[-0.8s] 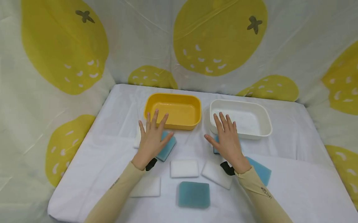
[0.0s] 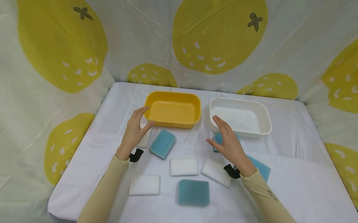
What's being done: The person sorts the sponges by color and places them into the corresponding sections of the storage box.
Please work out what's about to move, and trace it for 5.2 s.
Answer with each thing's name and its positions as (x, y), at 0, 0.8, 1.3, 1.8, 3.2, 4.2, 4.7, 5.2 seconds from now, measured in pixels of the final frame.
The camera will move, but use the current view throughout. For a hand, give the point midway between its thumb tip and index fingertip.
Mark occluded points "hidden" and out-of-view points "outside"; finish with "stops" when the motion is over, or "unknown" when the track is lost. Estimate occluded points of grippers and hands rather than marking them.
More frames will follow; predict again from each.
white sponge: (216, 173) (216, 173) (216, 173) (216, 173) (215, 166) (199, 132) (187, 121) (181, 113)
left hand: (154, 114) (147, 105) (148, 103) (147, 105) stops
right hand: (214, 130) (219, 145) (220, 158) (220, 166) (219, 165) (202, 132) (191, 121) (185, 113)

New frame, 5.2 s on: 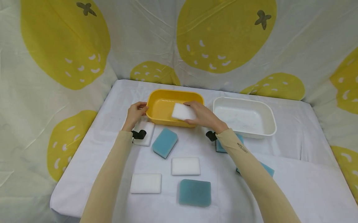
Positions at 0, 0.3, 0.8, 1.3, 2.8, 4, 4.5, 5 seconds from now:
white sponge: (186, 167) (186, 167) (186, 167) (186, 167) (186, 167) (185, 166) (185, 150) (185, 123)
right hand: (188, 112) (187, 112) (186, 111) (191, 110) (195, 155) (195, 167) (195, 151) (196, 126)

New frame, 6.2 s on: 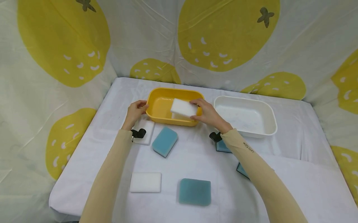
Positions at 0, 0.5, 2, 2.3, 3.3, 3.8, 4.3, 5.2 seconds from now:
left hand: (152, 104) (151, 103) (151, 103) (149, 103) (145, 120) (145, 129) (146, 133) (145, 133)
right hand: (194, 110) (194, 111) (204, 113) stops

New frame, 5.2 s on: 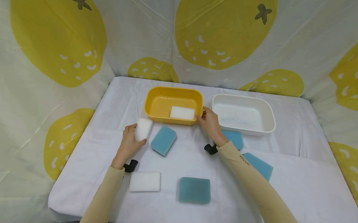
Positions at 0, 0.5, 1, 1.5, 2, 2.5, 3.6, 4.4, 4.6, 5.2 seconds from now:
white sponge: (143, 130) (137, 124) (134, 120) (151, 102) (159, 99) (161, 107) stops
left hand: (143, 133) (137, 128) (133, 123) (151, 106) (159, 101) (160, 102) (150, 116) (144, 151) (143, 157) (142, 177)

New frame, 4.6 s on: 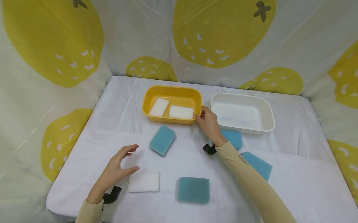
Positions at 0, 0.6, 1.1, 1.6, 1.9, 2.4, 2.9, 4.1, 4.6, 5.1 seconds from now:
white sponge: (144, 182) (144, 182) (144, 181) (143, 174) (147, 156) (155, 122) (161, 107) (162, 95) (160, 104) (160, 104)
left hand: (142, 158) (141, 177) (142, 181) (141, 173) (144, 156) (152, 123) (159, 107) (160, 95) (159, 96) (161, 103)

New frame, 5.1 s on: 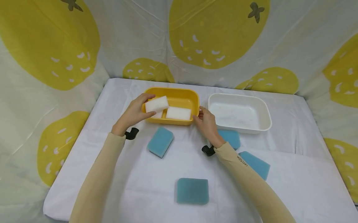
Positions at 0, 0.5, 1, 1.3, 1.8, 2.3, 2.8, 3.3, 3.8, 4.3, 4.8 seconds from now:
blue sponge: (161, 142) (161, 142) (161, 142) (161, 142) (161, 142) (161, 142) (162, 142) (163, 142) (176, 131) (195, 114) (212, 109)
left hand: (158, 104) (160, 116) (161, 127) (160, 133) (160, 143) (163, 147) (164, 147) (164, 145) (176, 137) (195, 119) (212, 112)
right hand: (200, 111) (204, 109) (214, 106) (228, 104) (255, 104) (276, 109) (278, 114) (275, 116) stops

